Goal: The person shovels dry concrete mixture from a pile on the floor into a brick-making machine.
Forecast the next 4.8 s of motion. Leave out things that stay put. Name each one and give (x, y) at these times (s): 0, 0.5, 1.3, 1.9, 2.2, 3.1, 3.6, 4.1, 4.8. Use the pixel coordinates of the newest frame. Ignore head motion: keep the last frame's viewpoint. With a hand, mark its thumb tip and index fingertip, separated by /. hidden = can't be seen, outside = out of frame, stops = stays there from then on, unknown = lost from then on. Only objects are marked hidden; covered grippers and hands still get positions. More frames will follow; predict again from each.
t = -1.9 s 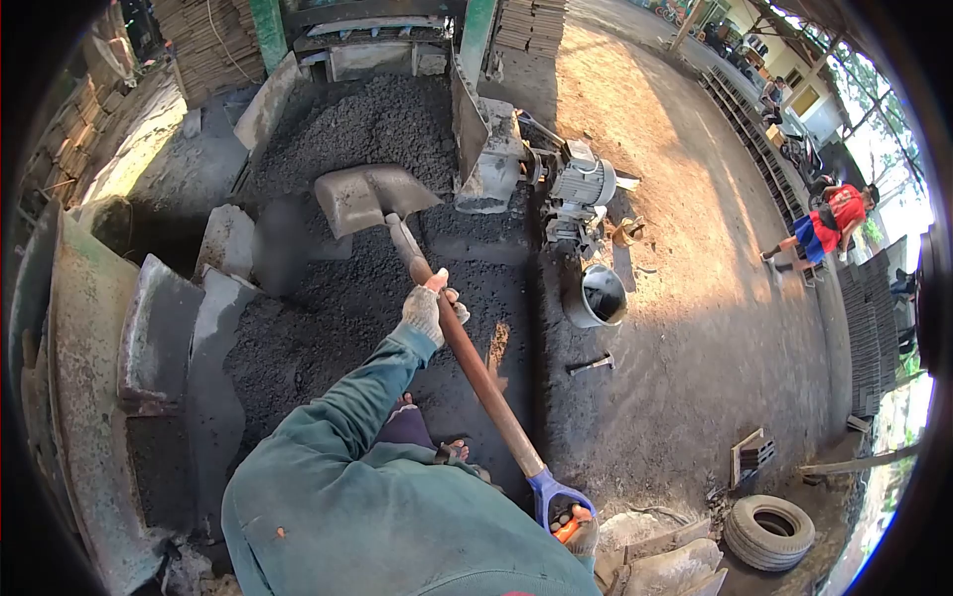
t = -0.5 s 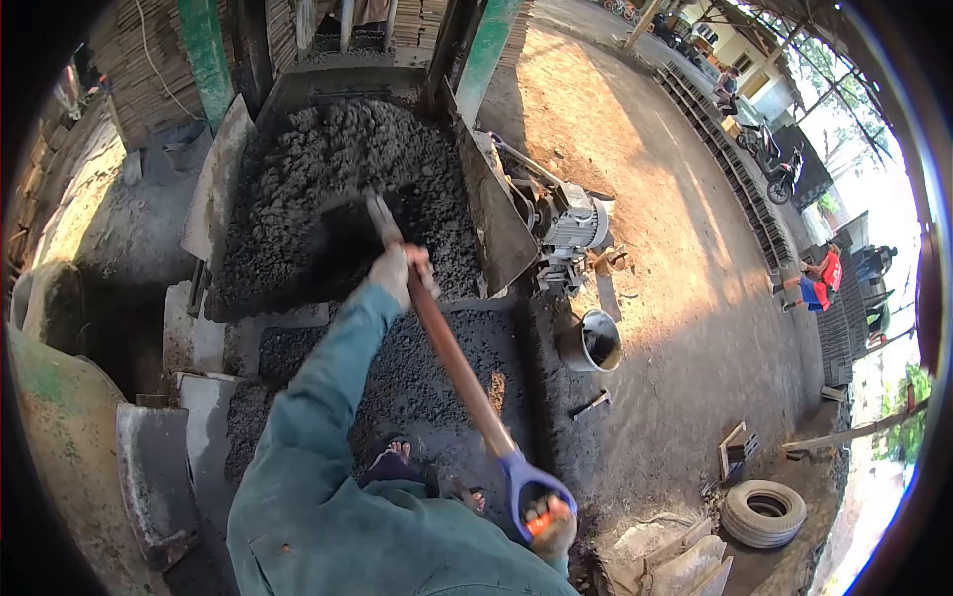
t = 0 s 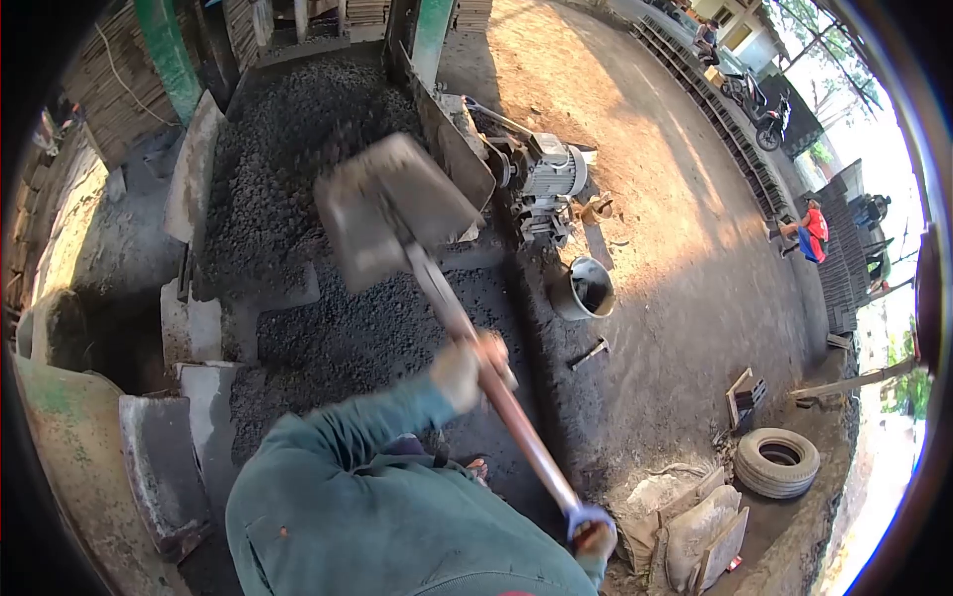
shovel with wooden shaft and blue D-handle: (462, 331) (408, 244) (421, 355) (383, 192) (408, 356) (494, 583) (493, 589) (474, 549) (406, 511)
left hand: (500, 352)/(491, 354) (387, 176)/(398, 188) (350, 336)/(475, 338) (338, 136)/(338, 144) (425, 366)/(441, 366) outside outside (557, 586)/(560, 581) (486, 594)/(492, 581)
right hand: (601, 517)/(599, 517) (524, 433)/(526, 425) unknown

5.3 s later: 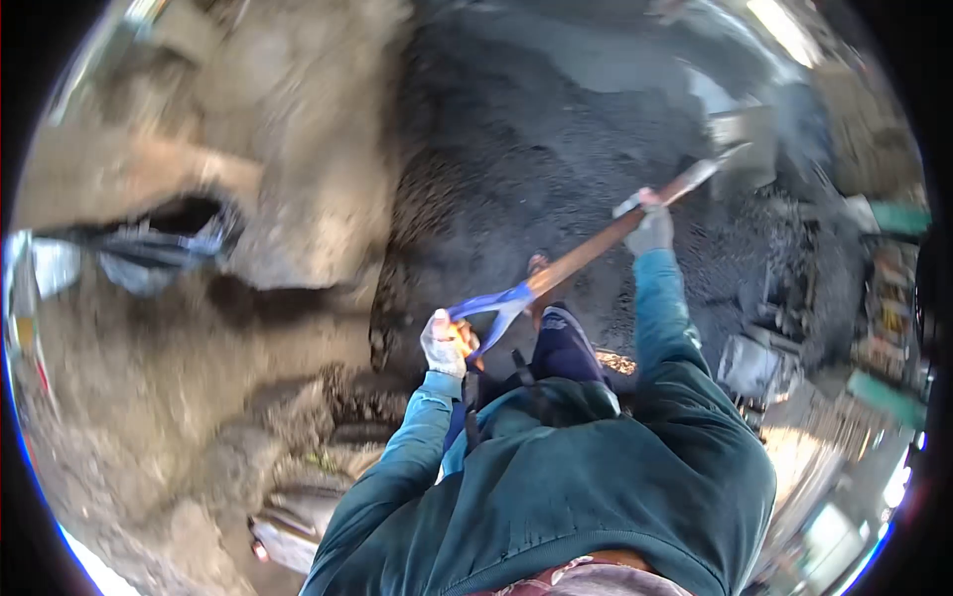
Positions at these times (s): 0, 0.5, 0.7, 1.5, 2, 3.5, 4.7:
shovel with wooden shaft and blue D-handle: (608, 238) (417, 337) (423, 262) (672, 196) (868, 258) (477, 33) (572, 89)
left hand: (439, 319)/(456, 330) (373, 468)/(390, 458) (372, 374)/(388, 377) (463, 220)/(478, 246) (820, 304)/(833, 260) (515, 139)/(496, 116) (611, 124)/(615, 115)
right hand: (640, 197)/(636, 199) (408, 332)/(411, 332) (416, 251)/(418, 252) (684, 176)/(685, 181) (875, 259)/(864, 239) (452, 48)/(450, 61) (551, 89)/(551, 94)

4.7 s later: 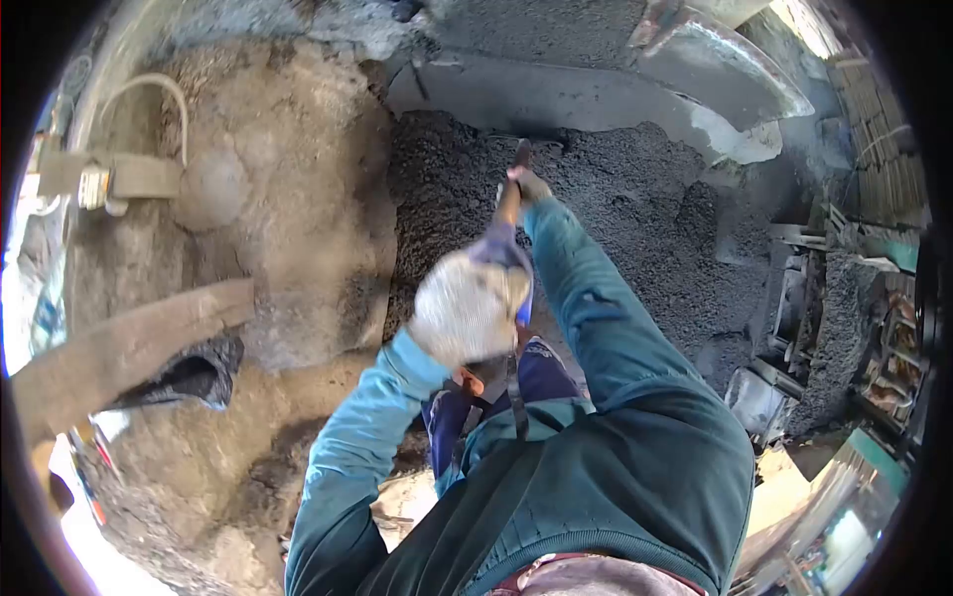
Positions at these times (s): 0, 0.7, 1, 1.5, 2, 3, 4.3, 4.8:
shovel with wooden shaft and blue D-handle: (509, 206) (430, 374) (437, 402) (457, 336) (568, 343) (672, 448) (418, 506) (529, 409)
left hand: (505, 314)/(510, 303) (395, 493)/(412, 487) (404, 510)/(420, 503) (415, 445)/(430, 450) (420, 403)/(432, 421) (528, 448)/(532, 440) (412, 592)/(394, 589) (487, 404)/(507, 397)
right hand: (509, 174)/(509, 178) (423, 369)/(426, 373) (431, 396)/(433, 400) (446, 332)/(449, 331) (561, 332)/(564, 334) (717, 439)/(716, 430) (441, 422)/(444, 420) (527, 399)/(517, 411)

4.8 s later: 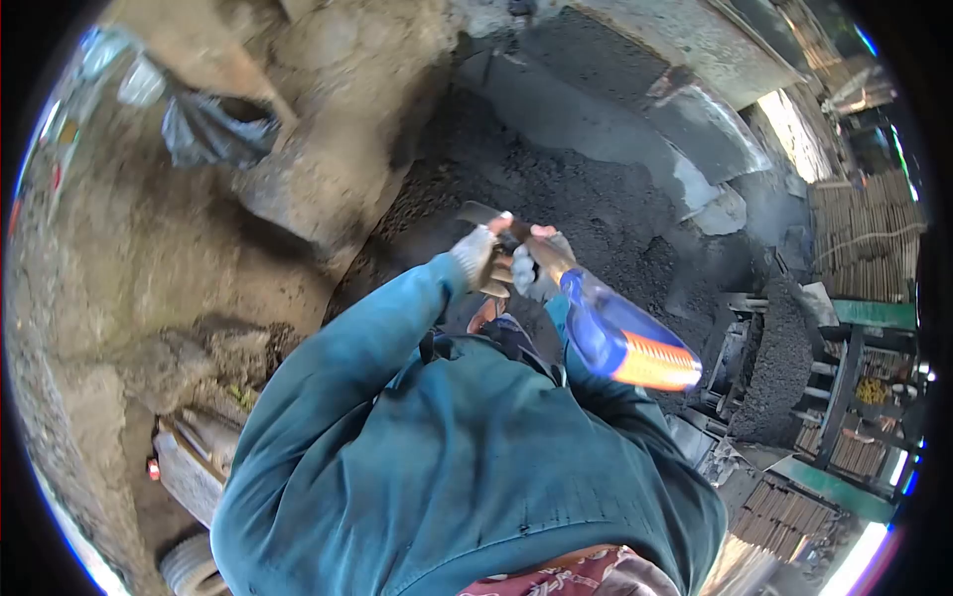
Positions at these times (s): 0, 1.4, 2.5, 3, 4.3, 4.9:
shovel with wooden shaft and blue D-handle: (536, 246) (551, 62) (592, 263) (586, 335) (617, 335) (744, 404)
left hand: (507, 221)/(514, 240) (563, 83)/(561, 89) (603, 203)/(594, 208) (591, 354)/(583, 355) (617, 356)/(609, 351) (763, 410)/(752, 408)
right hand: (538, 232)/(524, 246) (581, 52)/(570, 25) (578, 421)/(590, 418) (511, 475)/(512, 476) (472, 419)/(470, 419) (647, 402)/(653, 403)

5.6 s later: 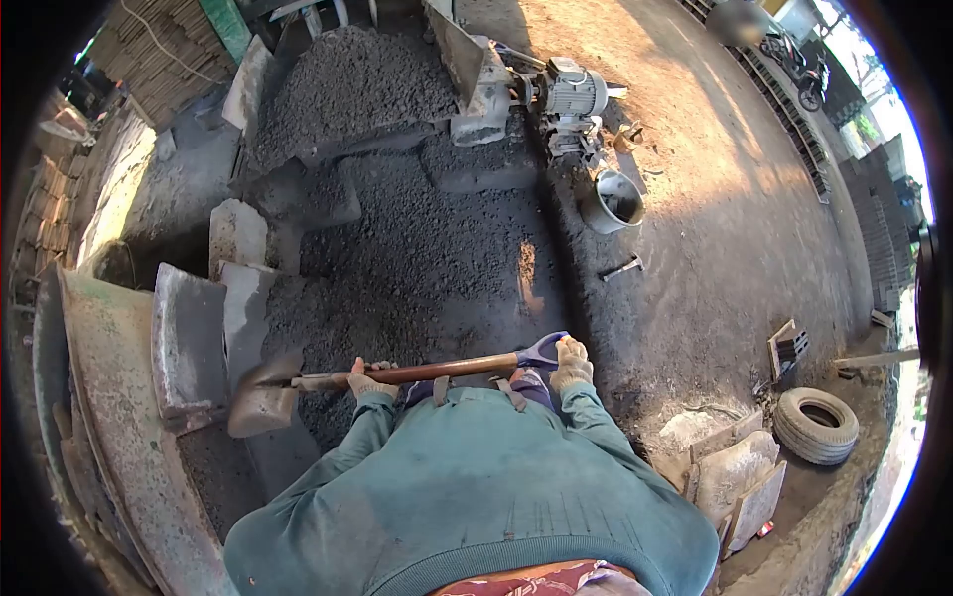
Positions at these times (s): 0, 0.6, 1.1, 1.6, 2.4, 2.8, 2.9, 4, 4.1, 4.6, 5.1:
shovel with wooden shaft and blue D-handle: (402, 374) (447, 360) (539, 332) (440, 278) (466, 360) (480, 102) (474, 103) (459, 227) (456, 228) (460, 232) (464, 236)
left hand: (356, 359)/(367, 366) (396, 350)/(401, 356) (560, 338)/(561, 346) (441, 275)/(439, 282) (445, 334)/(452, 341) (468, 57)/(471, 74) (464, 56)/(465, 72) (442, 169)/(442, 183) (439, 172)/(441, 187) stops
right hand: (554, 372)/(561, 341) (606, 351)/(607, 329) (627, 407)/(634, 401) (487, 314)/(495, 315) (632, 406)/(631, 407) (605, 332)/(618, 329) (577, 325)/(593, 319) (642, 426)/(644, 395) stops

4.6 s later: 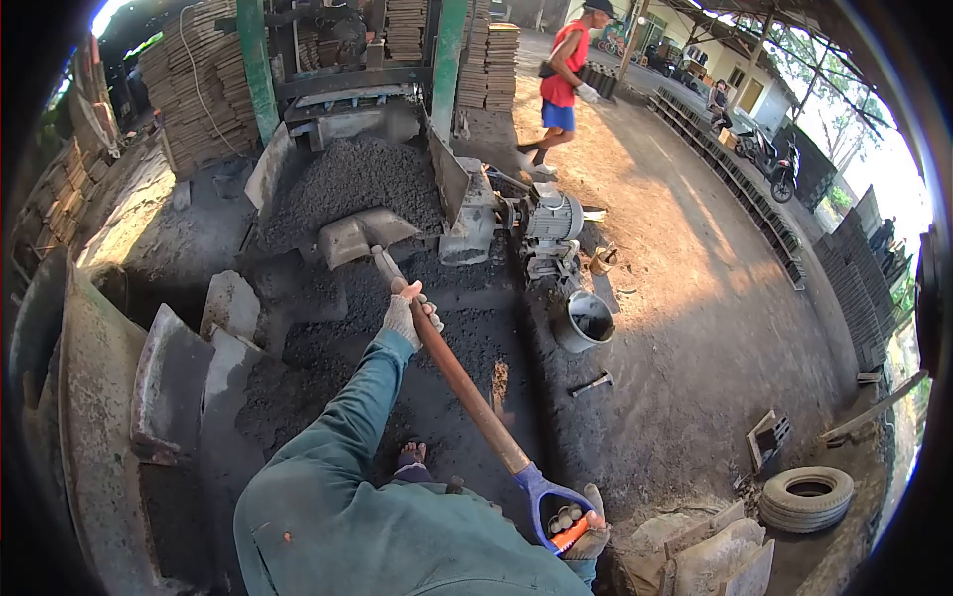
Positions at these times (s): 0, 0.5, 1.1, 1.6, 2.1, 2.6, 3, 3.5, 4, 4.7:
shovel with wooden shaft and blue D-handle: (429, 334) (432, 337) (430, 334) (431, 334) (405, 274) (383, 187) (441, 275) (421, 245) (437, 192) (373, 180)
left hand: (418, 283)/(419, 299) (418, 284)/(421, 300) (417, 284)/(420, 299) (428, 290)/(426, 307) (407, 234)/(400, 240) (384, 159)/(382, 166) (445, 236)/(441, 238) (429, 227)/(427, 228) (411, 166)/(428, 176) (350, 164)/(364, 169)
right hand: (593, 513)/(593, 486) (589, 514)/(592, 485) (589, 510)/(591, 483) (588, 507)/(589, 490) (547, 425)/(552, 418) (469, 279)/(484, 277) (583, 453)/(580, 448) (515, 422)/(528, 418) (778, 324)/(815, 301) (509, 196)/(518, 191)

